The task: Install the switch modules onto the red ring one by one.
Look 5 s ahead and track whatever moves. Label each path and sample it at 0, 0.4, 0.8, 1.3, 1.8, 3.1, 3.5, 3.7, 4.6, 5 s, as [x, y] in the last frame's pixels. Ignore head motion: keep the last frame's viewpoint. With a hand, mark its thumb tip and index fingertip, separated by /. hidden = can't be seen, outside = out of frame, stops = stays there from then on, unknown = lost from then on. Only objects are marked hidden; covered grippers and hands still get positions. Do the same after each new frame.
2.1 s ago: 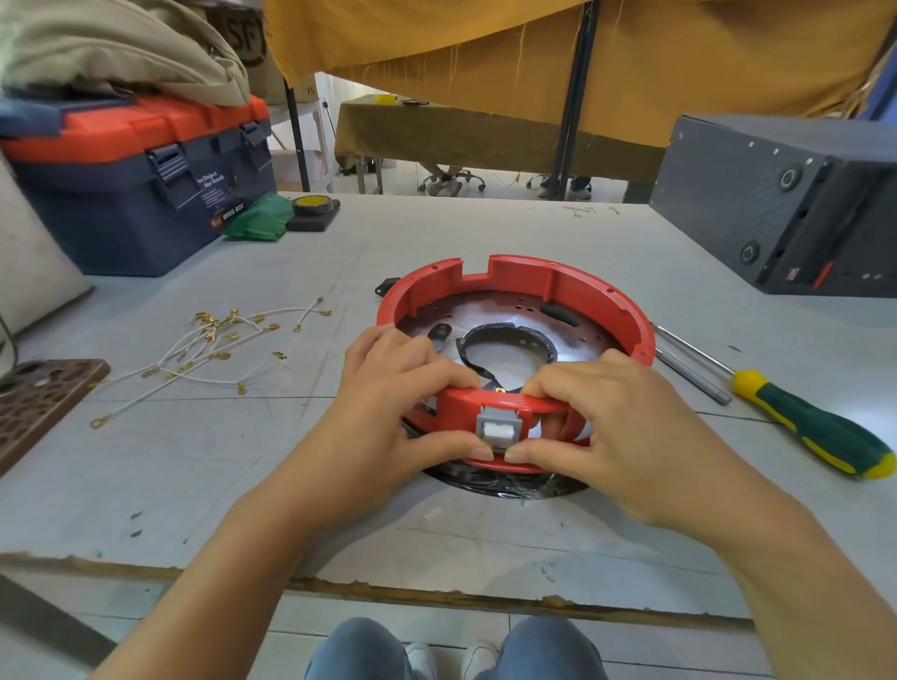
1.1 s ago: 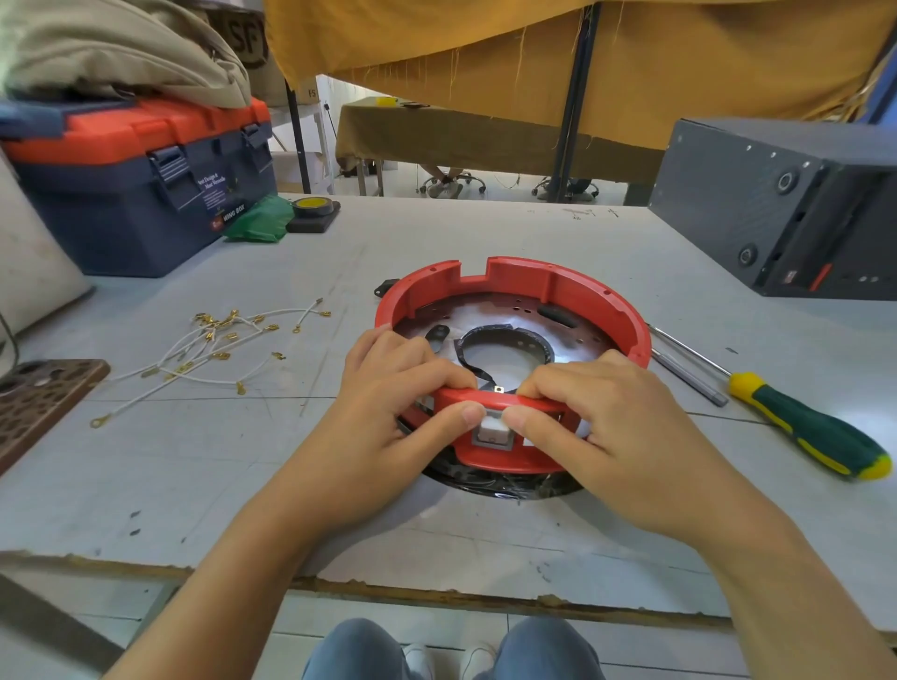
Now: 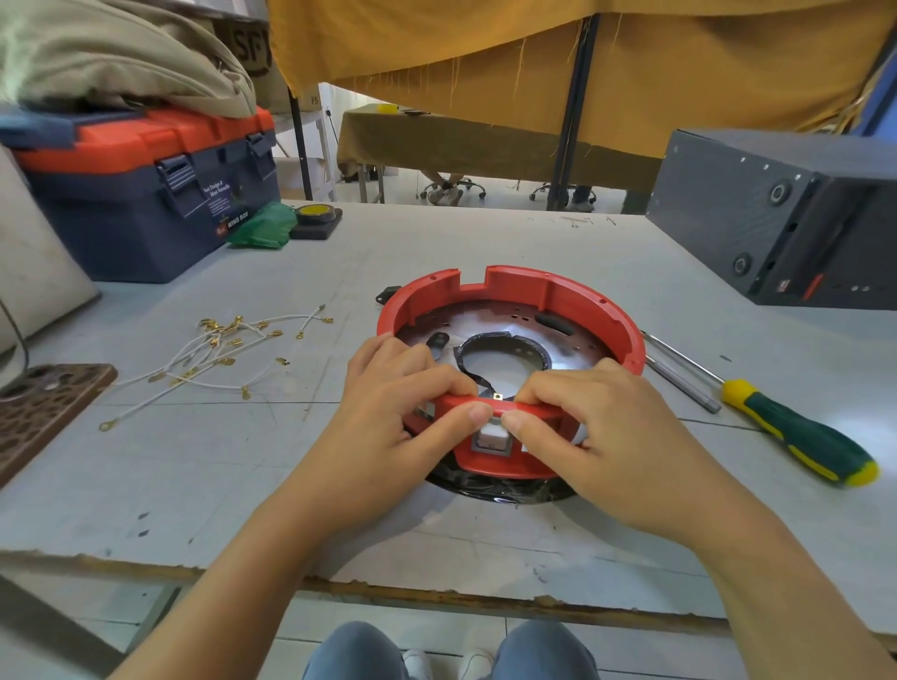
red ring housing with metal base: [510, 376] [503, 386] [501, 392] [516, 421] [516, 417] [466, 384] [466, 391] [463, 394] [465, 407] [465, 405]
gray push-button switch: [492, 436] [421, 434] stops
gray rocker switch: hidden hidden hidden [468, 286] [463, 283] [477, 320] [491, 360] [489, 394] [467, 469] [466, 470]
left hand: [486, 400]/[478, 412] [457, 360]/[468, 368] [433, 296]/[432, 268] [452, 273]/[463, 280] [451, 288]/[471, 290] [475, 346]/[480, 291] [422, 440]/[442, 398] [417, 436]/[435, 401] [477, 502]/[474, 418] [468, 501]/[461, 407]
right hand: [502, 400]/[518, 432] [535, 359]/[524, 384] [541, 311]/[538, 264] [565, 302]/[525, 276] [563, 303]/[526, 276] [466, 307]/[455, 275] [490, 346]/[478, 324] [487, 376]/[482, 361] [462, 469]/[467, 445] [453, 476]/[482, 452]

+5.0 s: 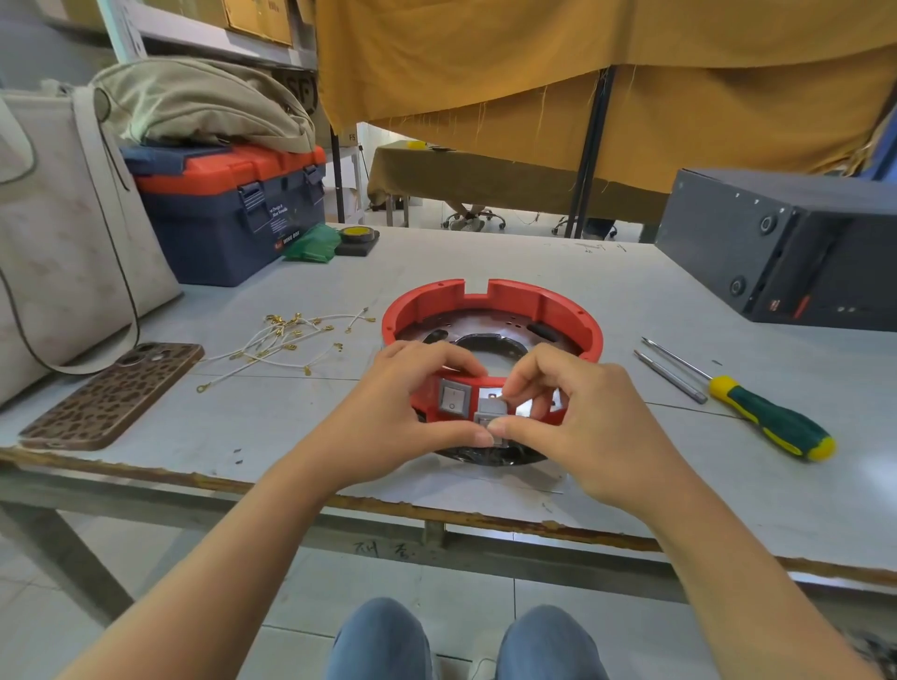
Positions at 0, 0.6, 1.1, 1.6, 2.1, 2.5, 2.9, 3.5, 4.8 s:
gray rocker switch: [492, 414] [494, 413] [500, 406] [503, 404] [504, 401] [500, 398] [501, 397] [500, 396] [497, 407]
left hand: [494, 432]/[488, 370] [495, 427]/[489, 400] [502, 417]/[484, 397] [494, 410]/[487, 394] [501, 417]/[494, 392] [498, 387]/[492, 372] [494, 379]/[489, 373] [488, 404]/[490, 366] [505, 387]/[488, 387]
right hand: [482, 418]/[505, 397] [484, 410]/[504, 389] [511, 399]/[505, 357] [496, 401]/[502, 371] [496, 398]/[504, 373] [496, 394]/[506, 370] [500, 385]/[506, 376] [504, 400]/[510, 376] [506, 404]/[508, 403]

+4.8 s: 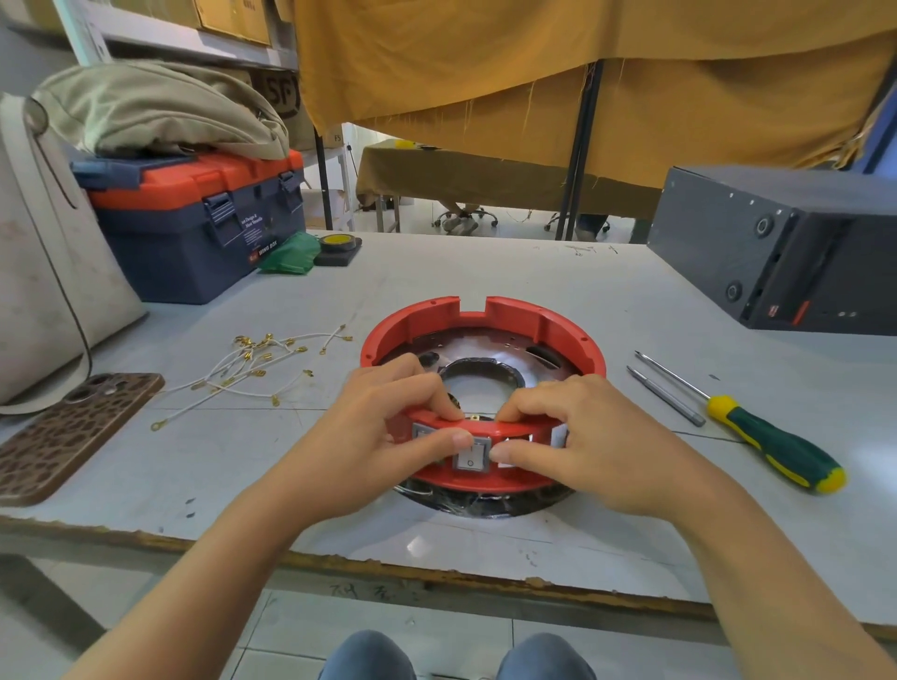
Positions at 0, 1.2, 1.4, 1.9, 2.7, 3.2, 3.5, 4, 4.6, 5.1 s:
red ring housing with metal base: [482, 401] [474, 427] [475, 426] [471, 430] [473, 395] stops
gray rocker switch: [472, 453] [433, 434] stops
gray rocker switch: hidden [505, 315] [502, 316] [513, 267] [452, 346] [454, 422] [460, 449] [469, 449] stops
left hand: [481, 431]/[463, 430] [497, 310]/[517, 306] [494, 308]/[510, 310] [509, 289]/[526, 252] [458, 338]/[468, 322] [448, 426]/[457, 392] [461, 461]/[463, 430] [473, 451]/[475, 412] [469, 449]/[466, 439] [479, 456]/[474, 440]
right hand: [483, 448]/[486, 444] [558, 326]/[551, 325] [558, 324]/[552, 324] [552, 326]/[549, 326] [501, 328]/[483, 323] [455, 420]/[450, 396] [454, 453]/[456, 427] [466, 453]/[472, 421] [465, 447]/[464, 416] [471, 442]/[473, 418]

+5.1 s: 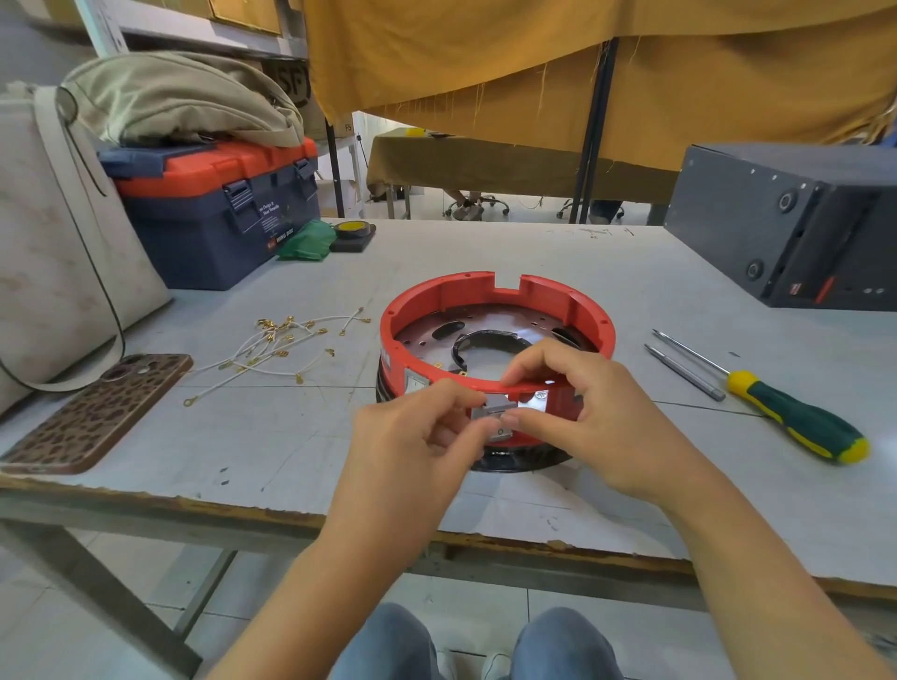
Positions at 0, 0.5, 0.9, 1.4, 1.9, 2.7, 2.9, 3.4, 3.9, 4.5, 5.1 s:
red ring housing with metal base: [496, 369] [497, 367] [496, 366] [497, 366] [496, 367] [497, 368] [496, 368] [496, 367] [495, 368] [504, 380] [509, 410]
gray rocker switch: [493, 419] [494, 420] [493, 416] [491, 414] [491, 412] [491, 409] [491, 409] [490, 409] [490, 410] [461, 410] [461, 410]
left hand: [500, 423]/[496, 408] [496, 444]/[509, 400] [485, 432]/[489, 393] [489, 403]/[483, 376] [486, 398]/[476, 382] [478, 422]/[476, 378] [479, 421]/[475, 377] [476, 414]/[476, 382] [478, 389]/[475, 386] [484, 379]/[456, 395] [520, 269]/[524, 275]
right hand: [492, 410]/[494, 387] [501, 405]/[493, 385] [494, 413]/[491, 378] [498, 412]/[500, 390] [495, 405]/[499, 393] [496, 424]/[502, 392] [494, 430]/[504, 397] [492, 420]/[501, 398] [497, 389]/[506, 404] [555, 318]/[545, 306] [592, 310]/[575, 295]

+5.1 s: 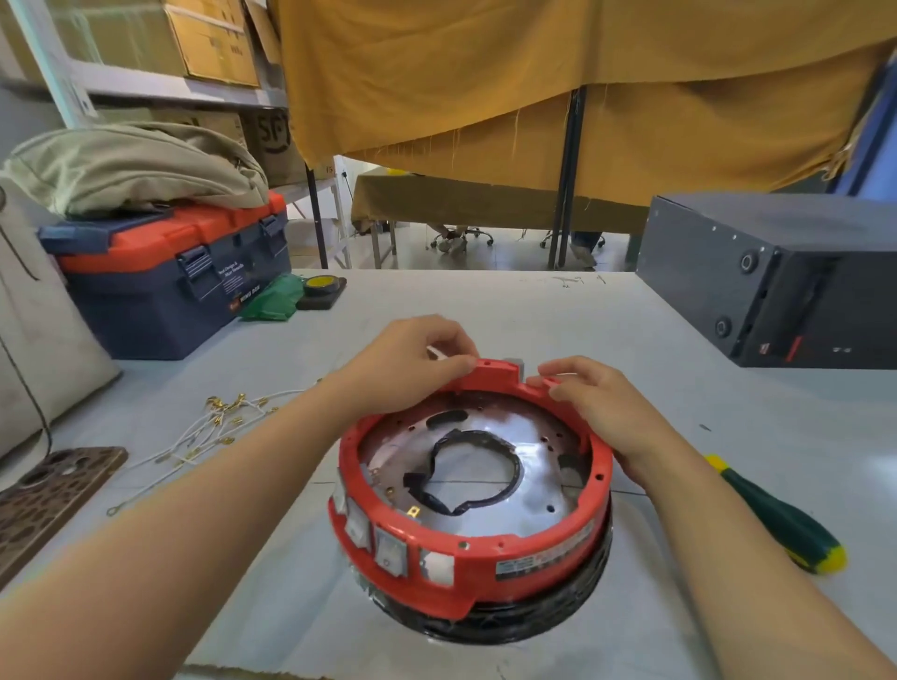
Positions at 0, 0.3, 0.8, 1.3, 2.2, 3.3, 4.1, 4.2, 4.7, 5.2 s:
red ring housing with metal base: [472, 494] [469, 499] [474, 494] [467, 498] [465, 468] [447, 503] [448, 493] stops
gray push-button switch: [514, 369] [514, 369] [508, 352] [501, 333] [427, 418] [405, 563] [435, 543] stops
left hand: [472, 355]/[477, 362] [500, 336]/[518, 341] [520, 372]/[531, 377] [522, 332]/[534, 337] [436, 441]/[444, 394] [381, 490]/[409, 472] [446, 578]/[429, 490] [444, 570]/[427, 490] [441, 571]/[425, 496] [448, 577]/[425, 493]
right hand: [552, 391]/[534, 374] [555, 391]/[527, 377] [552, 392]/[524, 381] [546, 391]/[528, 382] [547, 358]/[540, 350] [402, 561]/[399, 530] [436, 558]/[450, 531] [436, 556]/[453, 532] [439, 526]/[442, 499] [441, 517]/[447, 500]

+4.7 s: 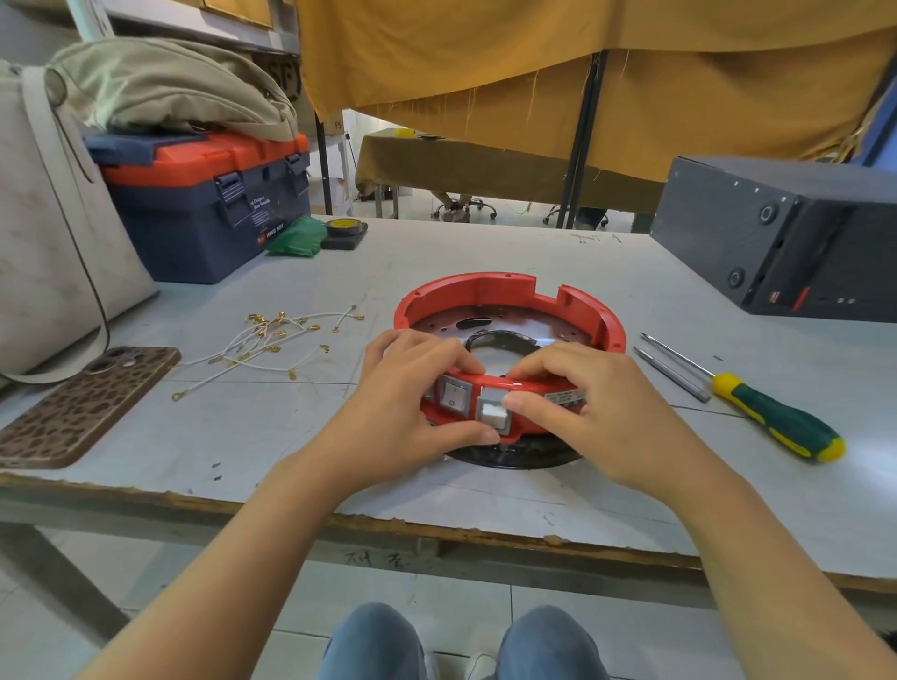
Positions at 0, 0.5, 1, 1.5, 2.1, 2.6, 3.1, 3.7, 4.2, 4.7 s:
gray push-button switch: [493, 411] [495, 408] [494, 409] [493, 408] [495, 405] [495, 404] [495, 403] [495, 405] [535, 430] [535, 430]
left hand: [501, 432]/[484, 375] [511, 433]/[482, 375] [489, 389]/[486, 367] [481, 380]/[483, 369] [479, 407]/[485, 369] [483, 415]/[483, 371] [481, 392]/[484, 369] [482, 379]/[481, 374] [455, 338]/[468, 337] [445, 295]/[445, 268]
right hand: [501, 393]/[498, 379] [501, 389]/[502, 381] [502, 386]/[504, 382] [507, 389]/[505, 386] [507, 411]/[506, 383] [494, 423]/[512, 389] [501, 408]/[513, 394] [506, 386]/[514, 396] [530, 381]/[528, 394] [558, 309]/[562, 272]

